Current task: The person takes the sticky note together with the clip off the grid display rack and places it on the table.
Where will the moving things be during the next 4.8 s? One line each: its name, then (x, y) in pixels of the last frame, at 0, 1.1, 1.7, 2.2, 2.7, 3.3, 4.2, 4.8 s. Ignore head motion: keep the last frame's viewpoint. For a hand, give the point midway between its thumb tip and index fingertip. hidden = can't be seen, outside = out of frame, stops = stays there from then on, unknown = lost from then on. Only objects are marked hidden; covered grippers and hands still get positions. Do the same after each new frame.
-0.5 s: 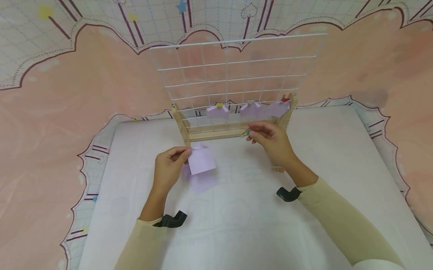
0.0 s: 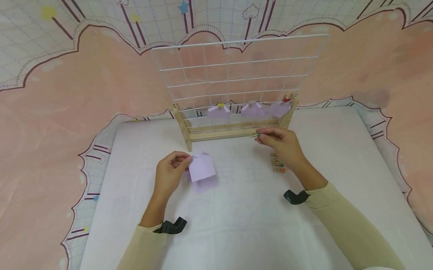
purple shirt-shaped sticky note: (202, 167) (204, 179) (204, 183) (205, 185) stops
wooden clip with green decoration: (256, 136) (277, 143) (280, 144) (279, 145) (278, 146) stops
left hand: (187, 158) (187, 171) (189, 175) stops
right hand: (254, 135) (275, 143) (279, 144) (278, 143) (277, 145) stops

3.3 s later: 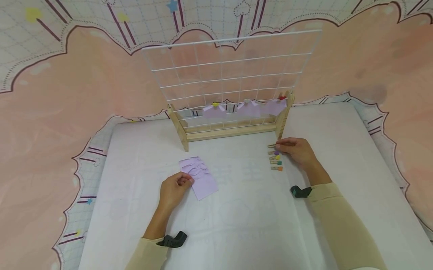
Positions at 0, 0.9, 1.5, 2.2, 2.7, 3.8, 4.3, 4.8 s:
left hand: (188, 180) (187, 179) (186, 178) (186, 178) (185, 177) (187, 160) (193, 151) (197, 137)
right hand: (272, 144) (272, 145) (272, 145) (273, 145) (273, 145) (269, 139) (254, 132) (235, 122)

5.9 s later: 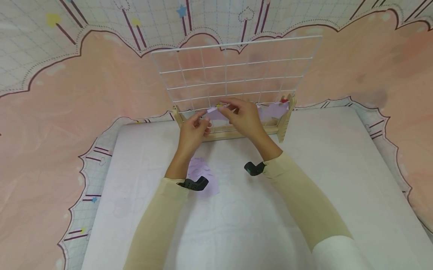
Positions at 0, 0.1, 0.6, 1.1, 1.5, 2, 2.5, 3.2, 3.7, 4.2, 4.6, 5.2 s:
purple shirt-shaped sticky note: (216, 114) (216, 114) (216, 114) (215, 114) (215, 114) (216, 116) (219, 121) (212, 133) (207, 138) (208, 144) (206, 151) (205, 156)
wooden clip with yellow decoration: (219, 106) (219, 106) (219, 105) (221, 105) (219, 106) (220, 106) (225, 106) (232, 115) (241, 125) (253, 129) (260, 132) (264, 137)
left hand: (204, 114) (204, 114) (205, 114) (206, 113) (206, 114) (206, 115) (205, 122) (197, 132) (192, 137) (192, 143) (191, 149) (190, 152)
right hand: (214, 105) (213, 105) (211, 104) (212, 103) (213, 104) (212, 105) (219, 104) (230, 114) (239, 124) (250, 129) (257, 130) (264, 137)

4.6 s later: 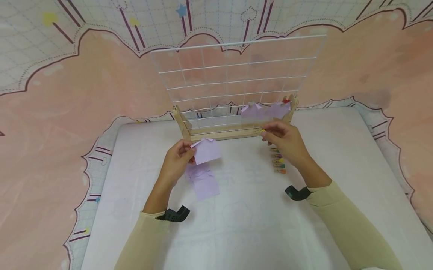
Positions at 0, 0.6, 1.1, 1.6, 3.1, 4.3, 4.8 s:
purple shirt-shaped sticky note: (206, 151) (205, 157) (201, 167) (204, 168) (204, 181) (205, 185) (206, 187)
wooden clip with yellow decoration: (261, 133) (265, 138) (271, 142) (276, 146) (281, 161) (272, 160) (269, 158)
left hand: (191, 149) (191, 153) (191, 156) (191, 159) (190, 173) (193, 177) (193, 178)
right hand: (258, 131) (265, 138) (271, 142) (274, 145) (282, 159) (272, 159) (268, 156)

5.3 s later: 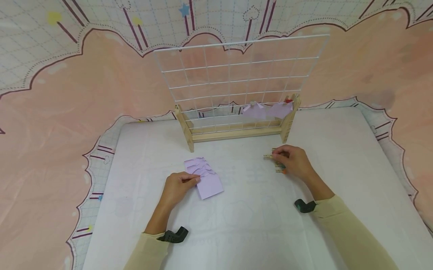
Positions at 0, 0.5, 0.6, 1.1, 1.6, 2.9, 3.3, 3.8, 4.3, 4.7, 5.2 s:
left hand: (195, 179) (194, 179) (194, 180) (194, 180) (194, 181) (192, 179) (196, 169) (211, 149) (226, 137) (231, 126) (236, 115)
right hand: (269, 155) (266, 156) (265, 156) (265, 156) (266, 156) (267, 154) (268, 148) (264, 137) (258, 121) (253, 109) (249, 101)

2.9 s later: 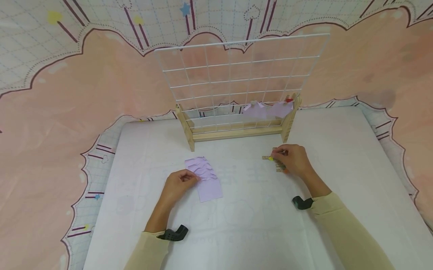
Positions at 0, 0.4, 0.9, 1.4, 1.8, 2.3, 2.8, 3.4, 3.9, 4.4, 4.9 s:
purple shirt-shaped sticky note: (255, 111) (255, 111) (255, 111) (255, 111) (255, 111) (255, 111) (251, 112) (252, 113) (252, 114) (251, 119) (243, 123)
wooden clip with pale gray decoration: (254, 103) (254, 103) (254, 103) (254, 103) (254, 103) (254, 103) (254, 103) (255, 102) (256, 102) (257, 104) (258, 112)
left hand: (193, 179) (197, 168) (212, 149) (226, 137) (232, 126) (237, 115) (241, 112) (241, 111) (241, 112) (238, 118) (228, 124)
right hand: (268, 154) (268, 148) (265, 137) (258, 121) (254, 109) (250, 101) (247, 99) (247, 100) (247, 101) (250, 100) (253, 109)

